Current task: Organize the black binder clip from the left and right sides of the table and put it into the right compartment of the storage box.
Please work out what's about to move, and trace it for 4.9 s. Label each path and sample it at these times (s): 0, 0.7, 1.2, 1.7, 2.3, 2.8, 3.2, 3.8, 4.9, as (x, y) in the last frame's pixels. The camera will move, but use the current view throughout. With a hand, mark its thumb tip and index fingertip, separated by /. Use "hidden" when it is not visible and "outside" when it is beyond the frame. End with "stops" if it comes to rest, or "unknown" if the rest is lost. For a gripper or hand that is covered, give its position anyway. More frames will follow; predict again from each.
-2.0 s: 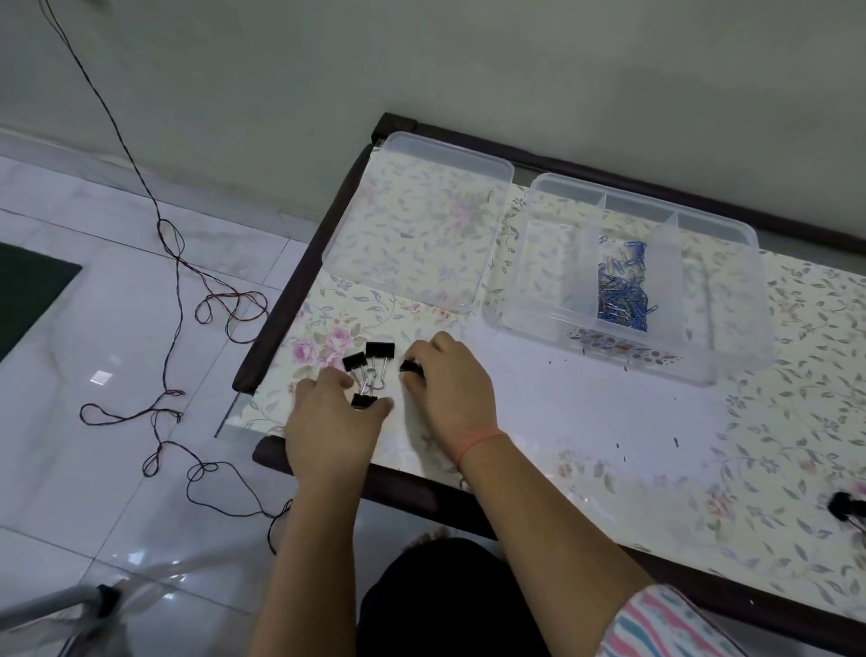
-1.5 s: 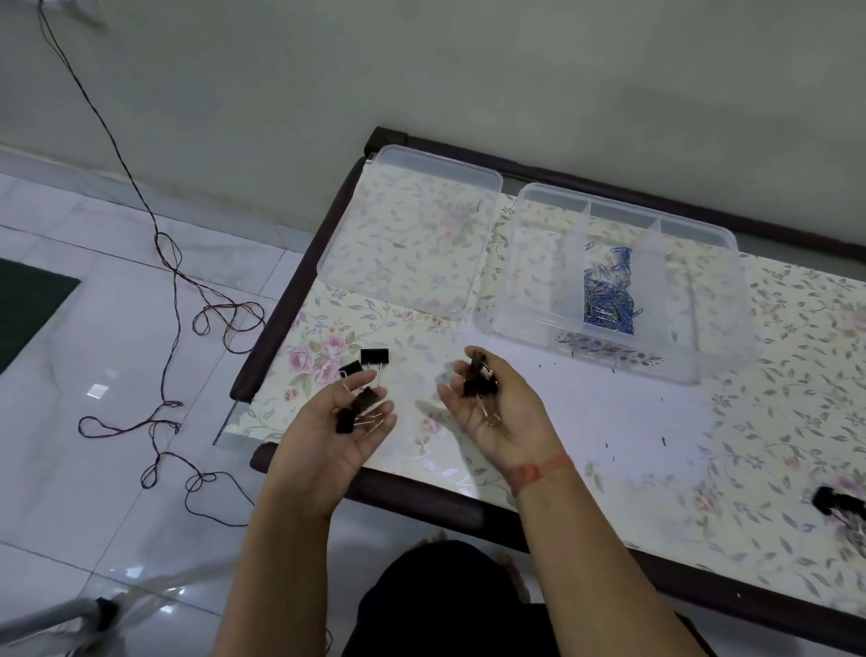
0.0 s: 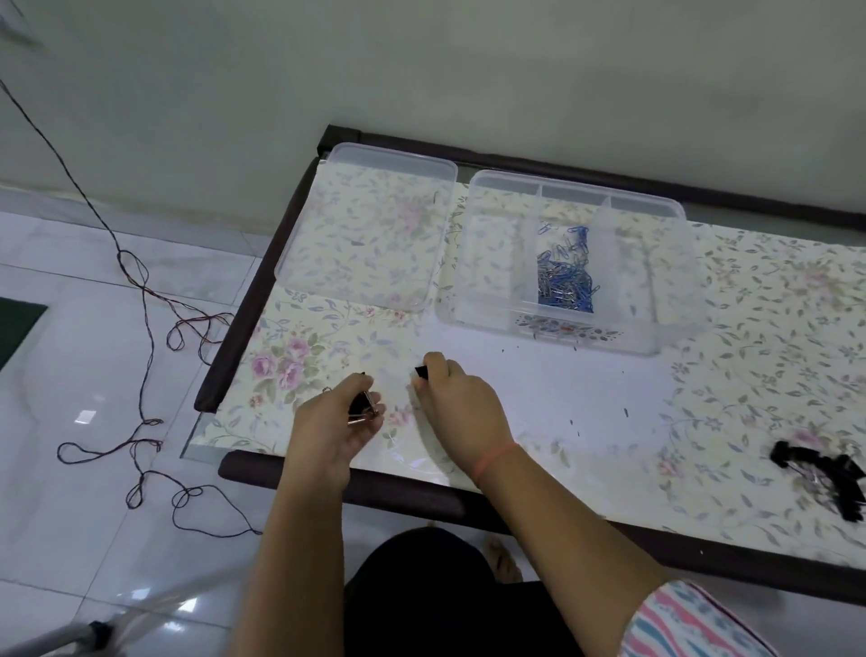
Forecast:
bunch of black binder clips: (360, 405) (517, 364) (658, 280) hidden hidden hidden hidden hidden hidden
bunch of black binder clips: (422, 371) (629, 367) hidden hidden hidden hidden hidden hidden hidden
bunch of black binder clips: (798, 458) (798, 458) (798, 458) (798, 458) (794, 455) (771, 458) (785, 436) (811, 456) (803, 451)
bunch of black binder clips: (844, 485) (844, 485) (844, 485) (849, 481) (854, 476) (846, 477) (831, 463) (837, 463) outside
left hand: (373, 381)/(374, 391) (512, 321)/(543, 334) (665, 217)/(665, 245) (779, 357)/(782, 342) (791, 462)/(797, 437) (754, 465)/(782, 453) (807, 440)/(765, 418) (821, 441)/(841, 451) (805, 437)/(829, 448)
right hand: (424, 393)/(434, 386) (628, 328)/(616, 334) (692, 242)/(666, 242) (845, 433)/(836, 415) outside outside (825, 460)/(837, 473) (838, 479)/(837, 442) outside

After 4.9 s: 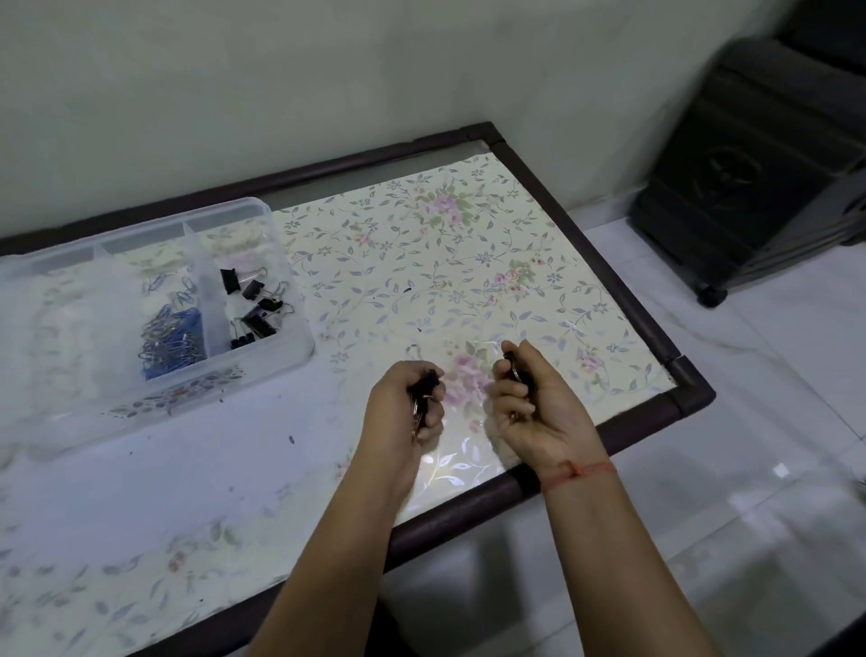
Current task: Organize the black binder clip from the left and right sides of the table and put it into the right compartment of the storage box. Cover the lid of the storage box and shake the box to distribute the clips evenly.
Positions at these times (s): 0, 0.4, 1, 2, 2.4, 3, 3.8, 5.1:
clear plastic storage box: (156, 325) (156, 325) (156, 325) (156, 325) (156, 325) (156, 325) (156, 325) (204, 458)
translucent plastic lid: outside outside outside outside outside (193, 415) (218, 303) (263, 418)
bunch of black binder clips: (424, 394) (244, 336) hidden hidden hidden hidden hidden hidden
bunch of black binder clips: (518, 373) (342, 323) hidden hidden hidden hidden hidden hidden
left hand: (425, 377)/(438, 381) (234, 322)/(251, 301) (163, 279)/(190, 273) outside outside outside outside (42, 547)/(6, 546)
right hand: (509, 343)/(501, 348) (340, 288)/(340, 292) (261, 278)/(244, 274) outside outside (219, 429)/(201, 424) (277, 297)/(290, 303) (328, 360)/(336, 382)

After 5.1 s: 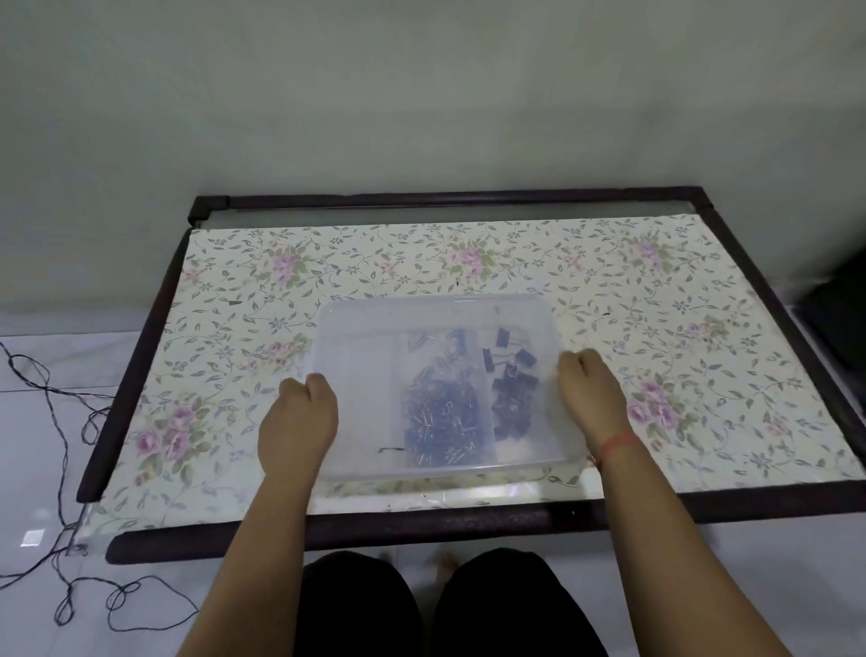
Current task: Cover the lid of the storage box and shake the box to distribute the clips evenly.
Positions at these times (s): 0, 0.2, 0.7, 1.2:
clear plastic storage box: (441, 393) (446, 392) (443, 393) (435, 365)
translucent plastic lid: (441, 382) (446, 382) (443, 384) (435, 357)
left hand: (339, 414)/(326, 404) (310, 320)/(316, 345) (316, 336)/(318, 359) (305, 376)/(318, 364)
right hand: (568, 349)/(560, 368) (559, 303)/(544, 328) (561, 329)/(548, 342) (561, 366)/(549, 341)

